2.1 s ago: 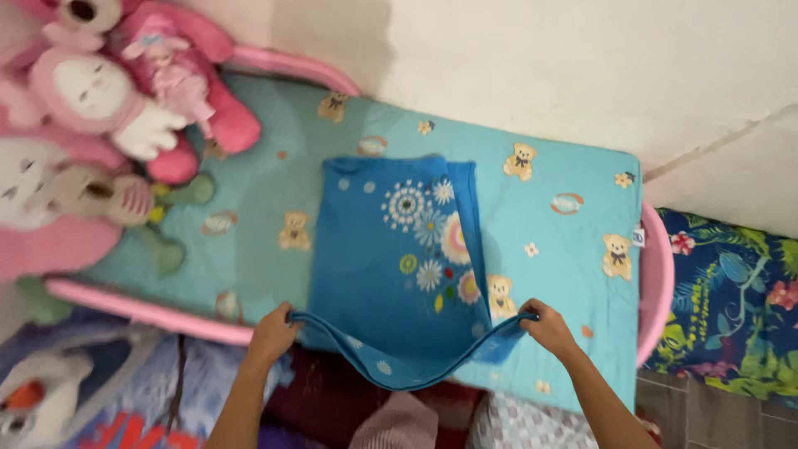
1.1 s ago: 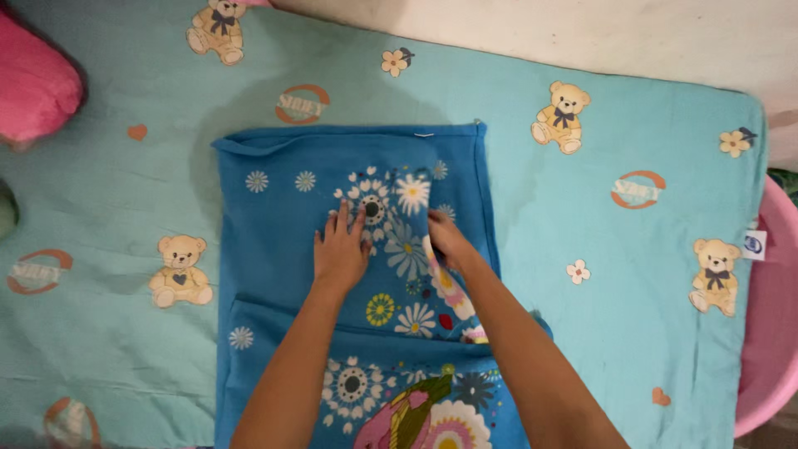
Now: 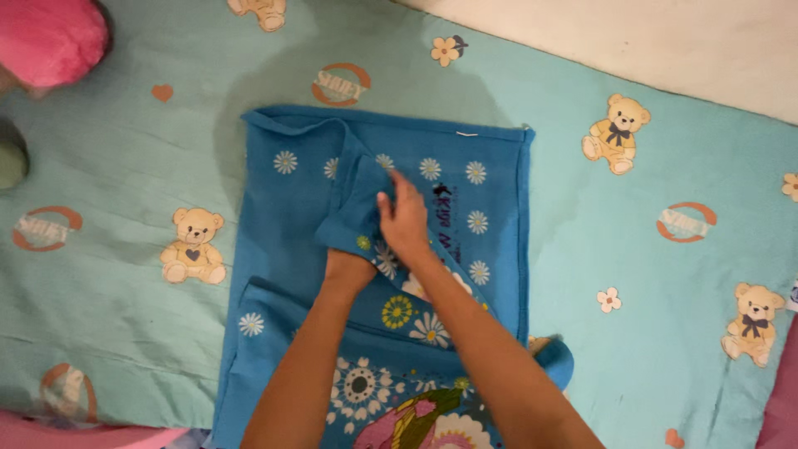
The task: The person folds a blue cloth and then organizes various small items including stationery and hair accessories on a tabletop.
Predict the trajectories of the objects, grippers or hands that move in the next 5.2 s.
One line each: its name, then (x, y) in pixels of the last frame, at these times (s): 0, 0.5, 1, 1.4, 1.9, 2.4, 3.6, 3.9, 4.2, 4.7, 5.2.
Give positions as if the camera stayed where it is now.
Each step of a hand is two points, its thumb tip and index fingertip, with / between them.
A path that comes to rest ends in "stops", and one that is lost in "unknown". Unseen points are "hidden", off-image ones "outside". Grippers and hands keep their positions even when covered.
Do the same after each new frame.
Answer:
blue floral cloth: (387, 293) (391, 286) (402, 276) (386, 287) (361, 354) hidden hidden hidden hidden hidden hidden
left hand: (388, 235)/(382, 207) (374, 226)/(364, 198) (292, 169)/(280, 147) (260, 183)/(253, 165) outside unknown
right hand: (373, 195)/(384, 173) (537, 134)/(555, 135) (542, 149)/(538, 147) (503, 160)/(510, 146) (644, 183)/(657, 169) unknown

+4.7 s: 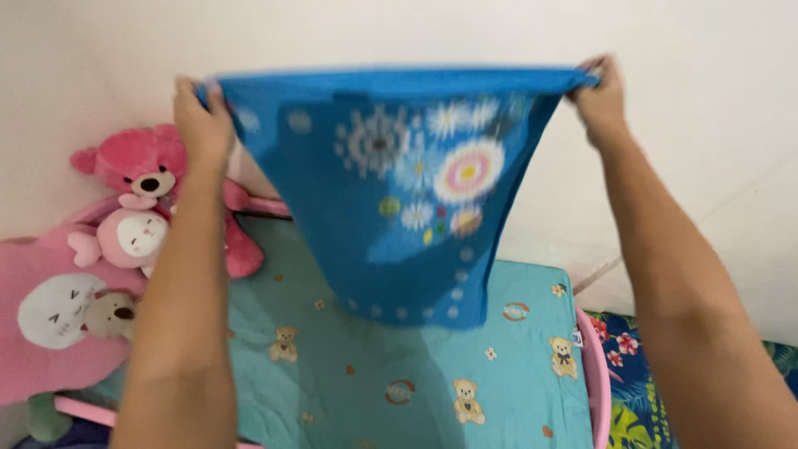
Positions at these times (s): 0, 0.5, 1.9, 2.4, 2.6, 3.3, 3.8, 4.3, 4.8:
blue floral cloth: (401, 187) (372, 256) (384, 355) (377, 348) (368, 350) (372, 359) (371, 354) (353, 305) (359, 266)
left hand: (217, 81)/(199, 81) (178, 296)/(169, 291) (322, 367)/(301, 358) (312, 411)/(306, 404) (320, 415)/(318, 405) (306, 425)/(302, 425) (284, 397)/(280, 394) (263, 312)/(257, 310) (239, 252)/(233, 246)
right hand: (574, 81)/(581, 65) (628, 252)/(633, 265) (431, 347)/(436, 331) (324, 363)/(318, 357) (317, 325)/(304, 315) (329, 312)/(328, 309) (362, 283)/(362, 279) (414, 239)/(414, 234) (446, 242)/(446, 241)

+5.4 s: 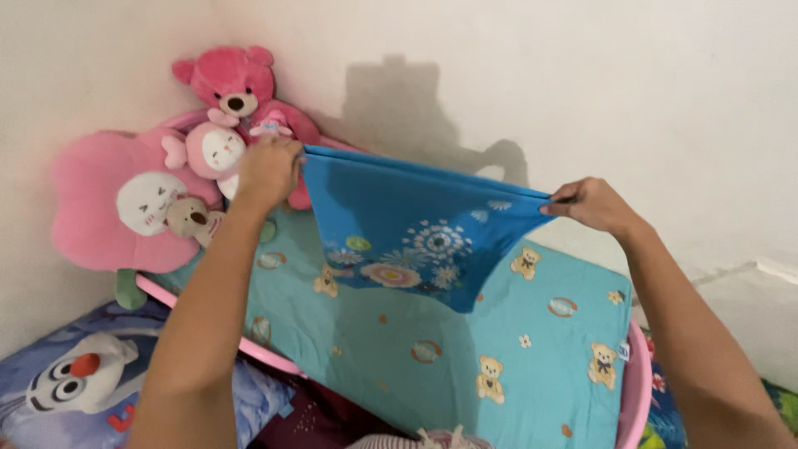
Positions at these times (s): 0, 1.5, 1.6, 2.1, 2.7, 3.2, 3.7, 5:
blue floral cloth: (411, 227) (430, 227) (431, 226) (463, 229) (429, 224) (418, 216) (405, 286) (408, 285)
left hand: (304, 161)/(299, 154) (318, 172)/(310, 157) (323, 171)/(319, 145) (347, 167)/(344, 155) (346, 177)/(338, 175) (324, 233)/(316, 238) (339, 350)/(338, 345) (369, 264)/(360, 249)
right hand: (546, 212)/(548, 208) (581, 209)/(582, 204) (583, 223)/(586, 218) (618, 225)/(623, 222) (536, 187)/(536, 182) (518, 264)/(514, 253) (474, 366)/(470, 357) (440, 271)/(447, 256)

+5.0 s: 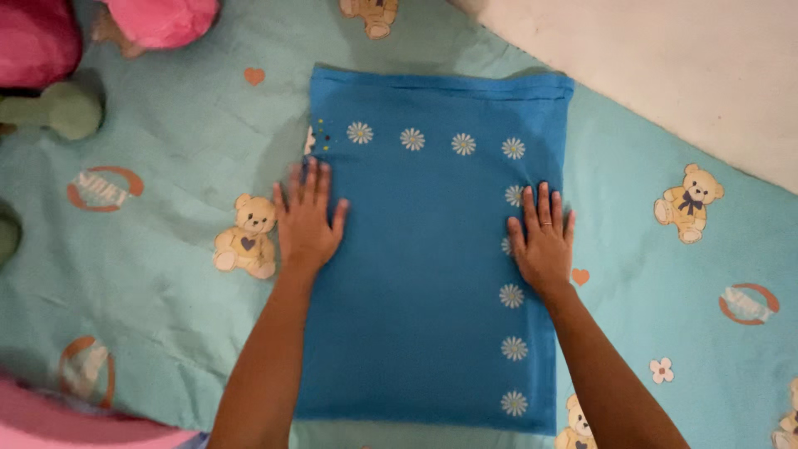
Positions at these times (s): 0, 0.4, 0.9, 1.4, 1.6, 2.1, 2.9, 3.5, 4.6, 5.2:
left hand: (345, 200)/(322, 163) (358, 151)/(343, 109) (354, 148)/(333, 105) (353, 149)/(333, 109) (353, 150)/(334, 110) (393, 275)/(380, 235) (324, 382)/(296, 345) (300, 277)/(273, 238) (307, 281)/(283, 243) (306, 277)/(281, 239)
right hand: (505, 221)/(523, 187) (462, 160)/(473, 122) (410, 175)/(418, 132) (492, 210)/(505, 181) (540, 226)/(563, 197) (483, 289)/(501, 253) (538, 394)/(563, 363) (325, 271)/(319, 230) (308, 122)/(297, 90) (530, 135)/(568, 110)

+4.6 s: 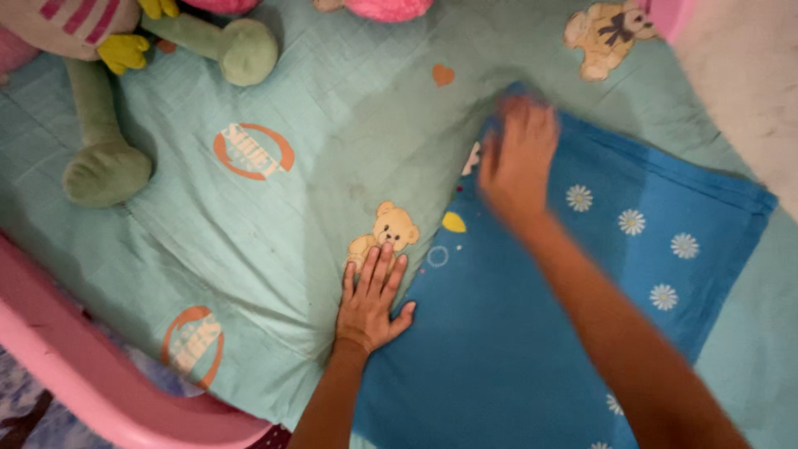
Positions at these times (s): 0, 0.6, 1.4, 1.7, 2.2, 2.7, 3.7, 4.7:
left hand: (410, 302)/(401, 256) (412, 299)/(403, 254) (417, 304)/(407, 255) (511, 399)/(537, 372) (426, 417)/(391, 370) (414, 401)/(418, 355) (572, 233)/(582, 181) (540, 171)/(538, 117)
right hand: (485, 145)/(494, 111) (707, 234)/(764, 224) (687, 401)/(718, 384) (505, 419)/(529, 381) outside outside/(646, 437) (597, 235)/(624, 199) (607, 235)/(650, 206)

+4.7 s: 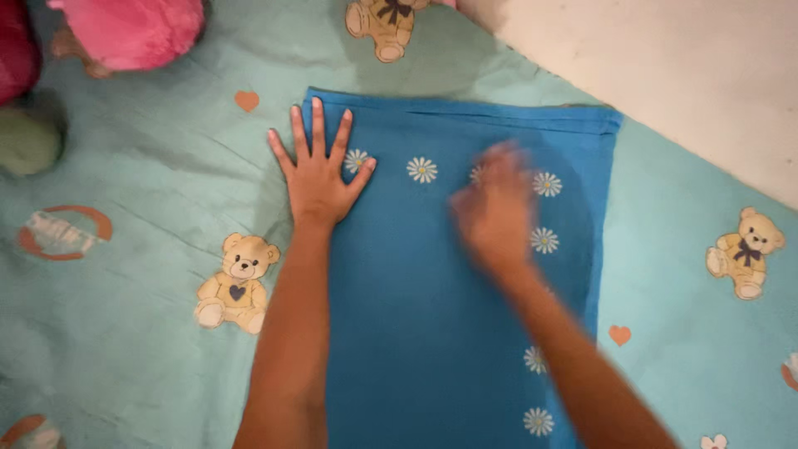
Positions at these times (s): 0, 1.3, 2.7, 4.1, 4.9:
blue floral cloth: (449, 287) (449, 287) outside (447, 351) (452, 352)
left hand: (374, 158)/(348, 108) (400, 431)/(381, 386) outside (357, 276)/(339, 230) (400, 344)/(372, 304)
right hand: (463, 199)/(490, 157) (476, 426)/(497, 384) outside (535, 300)/(561, 260) (486, 355)/(515, 316)

